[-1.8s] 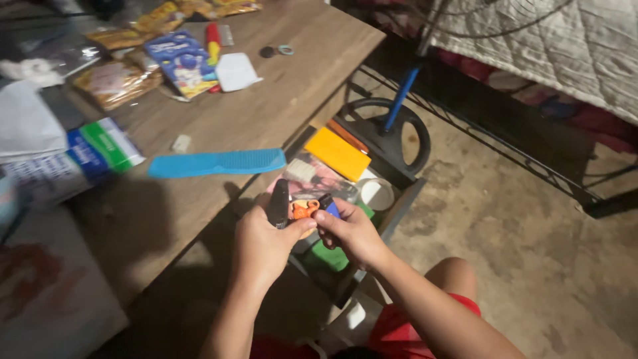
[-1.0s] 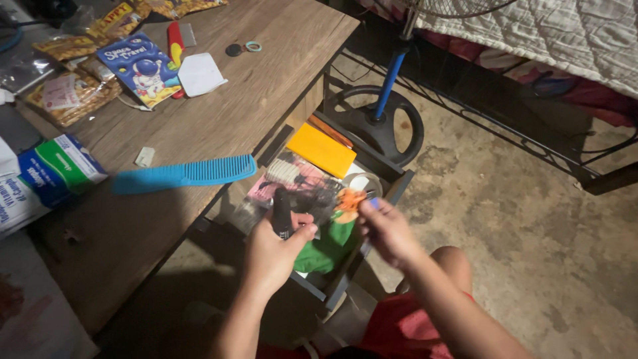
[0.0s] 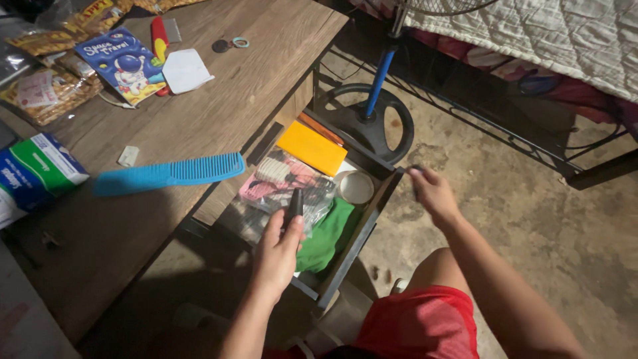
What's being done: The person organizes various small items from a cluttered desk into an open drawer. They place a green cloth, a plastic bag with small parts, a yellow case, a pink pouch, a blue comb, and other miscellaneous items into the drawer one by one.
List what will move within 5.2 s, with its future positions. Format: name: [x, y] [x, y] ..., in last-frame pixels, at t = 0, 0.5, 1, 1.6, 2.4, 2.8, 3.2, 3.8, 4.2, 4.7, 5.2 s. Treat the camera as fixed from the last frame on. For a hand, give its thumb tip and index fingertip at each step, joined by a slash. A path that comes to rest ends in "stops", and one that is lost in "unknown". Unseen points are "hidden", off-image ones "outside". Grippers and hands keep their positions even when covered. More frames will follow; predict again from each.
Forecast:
green cloth: [325, 237] [325, 237] [325, 237] [325, 237] [320, 235] [322, 238] [325, 250] [325, 248] [315, 254] [320, 255] [327, 228]
left hand: [299, 219]/[300, 218] [294, 231]/[289, 222] [312, 228]/[301, 219] [312, 247]/[301, 238] [288, 252]/[284, 250] [309, 261]/[300, 254] [325, 288]/[319, 279] [313, 282]/[305, 273] [293, 264]/[285, 261] [302, 266]/[294, 259] [321, 260]/[324, 243]
right hand: [413, 172]/[407, 175] [351, 176]/[350, 163] [341, 183]/[338, 175] [351, 203]/[345, 199] [355, 162]/[359, 146] [341, 213]/[328, 201] [347, 225]/[332, 205] [356, 216]/[357, 205] [348, 225]/[335, 209] [344, 221]/[344, 211] [342, 198]/[331, 186]

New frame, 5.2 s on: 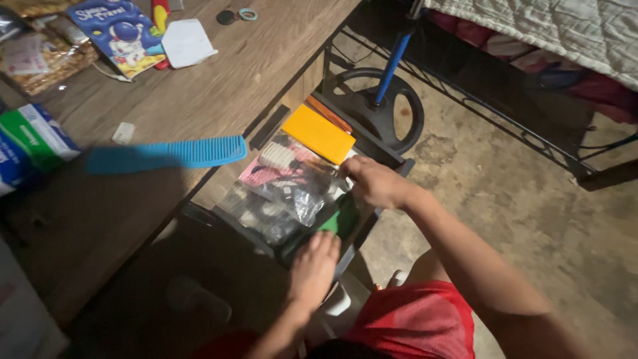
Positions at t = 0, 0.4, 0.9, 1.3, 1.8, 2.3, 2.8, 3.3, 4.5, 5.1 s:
green cloth: [337, 221] [338, 221] [338, 217] [338, 221] [324, 235] stops
blue, green and white Salonpas box: [28, 146] [28, 146] [28, 146] [28, 146] [28, 146] [32, 148] [61, 174] [113, 203] [227, 194] [366, 180]
blue comb: [167, 155] [167, 155] [167, 155] [167, 155] [167, 155] [123, 155] [124, 146] stops
left hand: [326, 253]/[331, 235] [331, 250]/[324, 221] [323, 239]/[322, 230] [319, 244]/[318, 245] [77, 192]/[52, 184] outside outside [77, 247]/[47, 208] [166, 222]/[161, 174] [317, 229]/[301, 209]
right hand: [353, 191]/[342, 177] [364, 218]/[348, 216] [359, 225]/[352, 222] [361, 209]/[357, 209] [256, 189]/[246, 172] [184, 166]/[166, 142] [153, 166]/[143, 145] [171, 199]/[165, 166] [275, 229]/[284, 191] [388, 198]/[397, 181]

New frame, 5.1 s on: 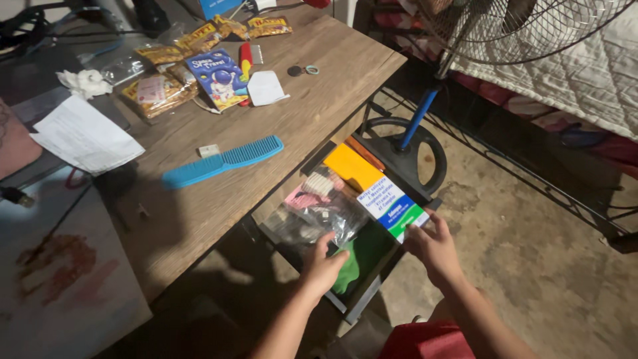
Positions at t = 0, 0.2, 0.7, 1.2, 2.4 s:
blue, green and white Salonpas box: [393, 208] [380, 192] [350, 163] [344, 165] [336, 157]
blue comb: [223, 163] [223, 163] [223, 163] [223, 163] [215, 172]
left hand: [347, 251]/[332, 232] [346, 229]/[328, 213] [319, 228]/[310, 210] stops
right hand: [413, 226]/[421, 212] [399, 207]/[410, 194] [362, 175]/[377, 170] [365, 177]/[368, 175] [283, 191]/[263, 177]

